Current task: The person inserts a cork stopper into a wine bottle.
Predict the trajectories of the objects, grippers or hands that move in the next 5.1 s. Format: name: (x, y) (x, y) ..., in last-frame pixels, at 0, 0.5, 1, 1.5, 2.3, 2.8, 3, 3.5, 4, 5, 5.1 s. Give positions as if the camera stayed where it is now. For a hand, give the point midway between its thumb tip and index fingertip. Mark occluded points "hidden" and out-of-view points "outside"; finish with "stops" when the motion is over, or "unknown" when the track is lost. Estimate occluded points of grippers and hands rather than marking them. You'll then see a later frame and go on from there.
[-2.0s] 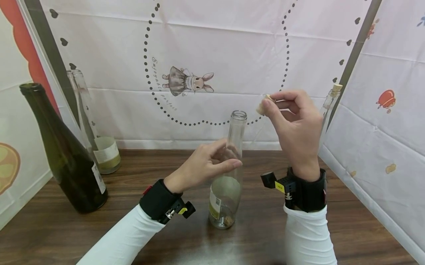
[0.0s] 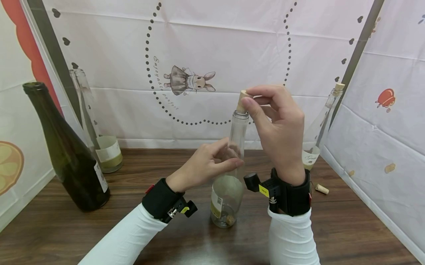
right hand: (238, 99) (234, 102) (235, 103) (235, 103) (232, 96) (230, 105) (230, 108) stops

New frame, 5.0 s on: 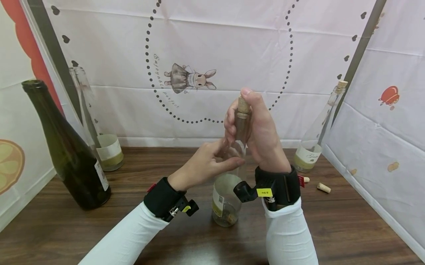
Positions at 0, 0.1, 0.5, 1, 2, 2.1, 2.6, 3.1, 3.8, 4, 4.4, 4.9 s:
clear glass wine bottle: (231, 177) (232, 176) (232, 176) (232, 177) (231, 176) (232, 174) (243, 157) (257, 147) (263, 140) (264, 138) (270, 135) (277, 133)
cork stopper: (244, 105) (244, 104) (244, 103) (244, 103) (244, 102) (243, 101) (257, 91) (270, 87) (278, 84) (282, 83) (291, 81) (300, 81)
left hand: (234, 157) (234, 156) (234, 154) (234, 154) (233, 152) (232, 151) (230, 145) (213, 147) (197, 140) (193, 142) (182, 150) (179, 156)
right hand: (230, 108) (230, 107) (224, 108) (223, 139) (223, 134) (223, 133) (235, 121) (248, 112) (257, 107) (260, 104) (268, 99) (278, 95)

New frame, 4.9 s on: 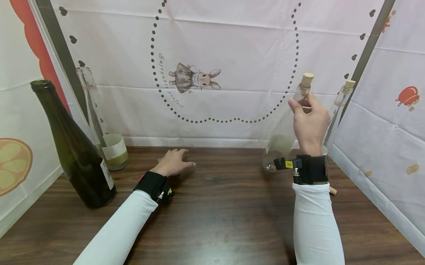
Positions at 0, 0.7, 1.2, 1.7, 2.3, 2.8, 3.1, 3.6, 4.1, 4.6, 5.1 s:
clear glass wine bottle: (283, 133) (293, 131) stops
cork stopper: (307, 80) (316, 81) stops
left hand: (183, 156) (183, 158) (184, 159) (184, 159) (183, 157) (182, 157) (183, 155) (183, 142) (167, 112) (122, 88) (64, 73)
right hand: (283, 95) (295, 95) (297, 95) (299, 94) (297, 99) (297, 100) (297, 100) (304, 99) (312, 96) (309, 97) (306, 98)

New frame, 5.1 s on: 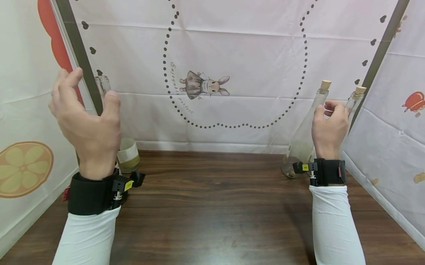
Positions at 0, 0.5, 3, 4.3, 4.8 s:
dark green wine bottle: (99, 153) (99, 153) (107, 156) (124, 154) (136, 152)
left hand: (87, 81) (70, 85) (86, 97) (101, 95) (120, 94)
right hand: (315, 103) (315, 104) (309, 184) (304, 185) unknown

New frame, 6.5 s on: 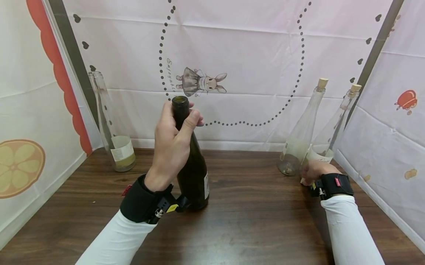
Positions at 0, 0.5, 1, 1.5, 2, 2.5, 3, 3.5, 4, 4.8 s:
dark green wine bottle: (193, 160) (200, 162) (201, 162) (206, 162) (207, 162) (208, 162) (209, 162) (210, 163) (219, 166) (229, 174)
cork stopper: (303, 181) (303, 181) (303, 181) (299, 175) (289, 164) (270, 144) (258, 130) (255, 114) (258, 108) (257, 105)
left hand: (187, 107) (197, 112) (201, 112) (207, 116) (208, 118) (208, 117) (207, 118) (209, 118) (220, 123) (234, 131)

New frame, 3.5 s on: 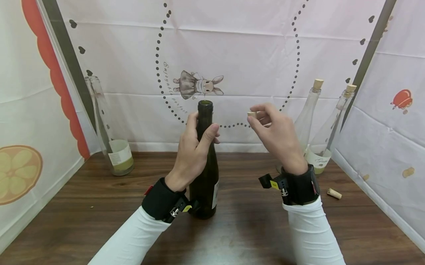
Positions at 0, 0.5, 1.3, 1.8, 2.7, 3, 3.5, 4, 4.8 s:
dark green wine bottle: (207, 166) (215, 168) (225, 176) (225, 176) (226, 176) (224, 175) stops
cork stopper: (252, 116) (254, 110) (252, 107) (250, 100) (234, 102) (230, 103) (226, 105) (226, 106) (230, 104)
left hand: (206, 120) (216, 126) (230, 134) (229, 133) (230, 133) (228, 132) (227, 131) (227, 131) (223, 143)
right hand: (242, 116) (244, 108) (243, 106) (243, 96) (228, 98) (222, 102) (220, 103) stops

